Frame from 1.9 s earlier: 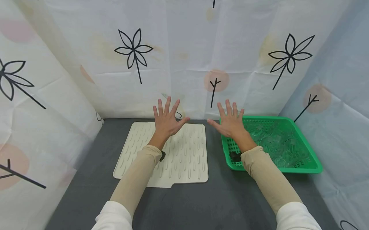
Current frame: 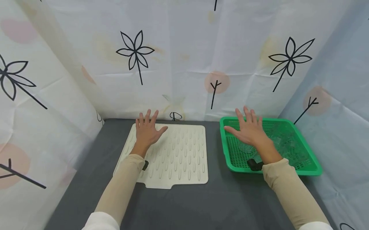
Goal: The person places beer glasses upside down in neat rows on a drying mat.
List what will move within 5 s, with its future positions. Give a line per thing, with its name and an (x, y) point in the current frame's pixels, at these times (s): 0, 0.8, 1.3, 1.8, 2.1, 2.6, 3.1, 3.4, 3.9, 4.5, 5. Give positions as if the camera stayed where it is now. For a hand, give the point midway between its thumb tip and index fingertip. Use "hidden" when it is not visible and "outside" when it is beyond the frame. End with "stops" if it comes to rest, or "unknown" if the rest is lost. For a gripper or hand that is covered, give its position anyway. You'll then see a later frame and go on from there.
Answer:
clear ribbed beer glass: (249, 139) (249, 139) (249, 139) (249, 139) (249, 139) (249, 138) (249, 137) (248, 134) (248, 127) (246, 120) (238, 113)

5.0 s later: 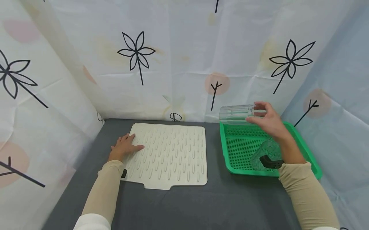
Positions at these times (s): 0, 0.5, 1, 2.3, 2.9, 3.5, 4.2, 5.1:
clear ribbed beer glass: (237, 114) (228, 112) (218, 113) (190, 113) (178, 118) (165, 121) (153, 124) (151, 125)
right hand: (251, 109) (243, 110) (232, 111) (203, 111) (191, 115) (177, 119) (165, 121) (161, 122)

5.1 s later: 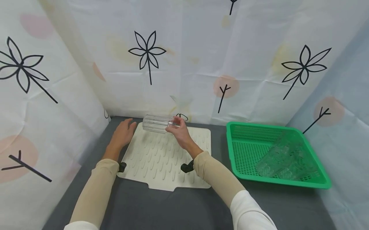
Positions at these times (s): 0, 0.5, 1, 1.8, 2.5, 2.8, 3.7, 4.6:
left hand: (132, 121) (142, 115) (147, 117) (148, 116) (153, 117) (142, 115) (133, 139) (134, 140)
right hand: (169, 122) (169, 123) (168, 124) (163, 128) (163, 132) (164, 131) (163, 132) (153, 129)

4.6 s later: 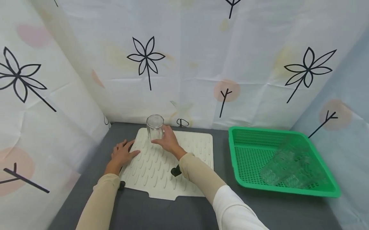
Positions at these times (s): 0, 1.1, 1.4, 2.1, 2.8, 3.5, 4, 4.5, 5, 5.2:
right hand: (153, 134) (150, 135) (150, 135) (153, 133) (156, 131) (167, 128) (183, 127) unknown

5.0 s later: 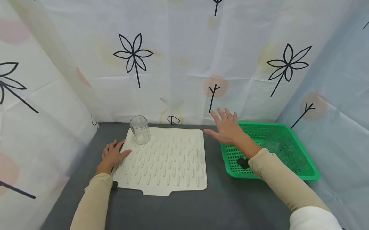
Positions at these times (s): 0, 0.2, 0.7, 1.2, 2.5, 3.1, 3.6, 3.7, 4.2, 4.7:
clear ribbed beer glass: (264, 158) (264, 158) (264, 158) (264, 158) (264, 158) (263, 154) (260, 144) (258, 144) (255, 141) (250, 134)
right hand: (208, 121) (216, 119) (237, 119) (258, 127) (262, 153) (263, 148) (265, 140) (264, 140) (261, 137) (261, 131)

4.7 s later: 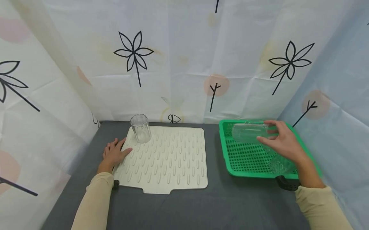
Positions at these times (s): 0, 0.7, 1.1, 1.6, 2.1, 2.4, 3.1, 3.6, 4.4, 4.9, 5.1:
clear ribbed beer glass: (250, 133) (238, 125) (230, 124) (220, 123) (210, 123) (204, 120) (191, 119) (183, 121) (180, 122) stops
right hand: (262, 130) (251, 123) (243, 123) (232, 122) (222, 121) (216, 119) (202, 117) (193, 117) (191, 119) stops

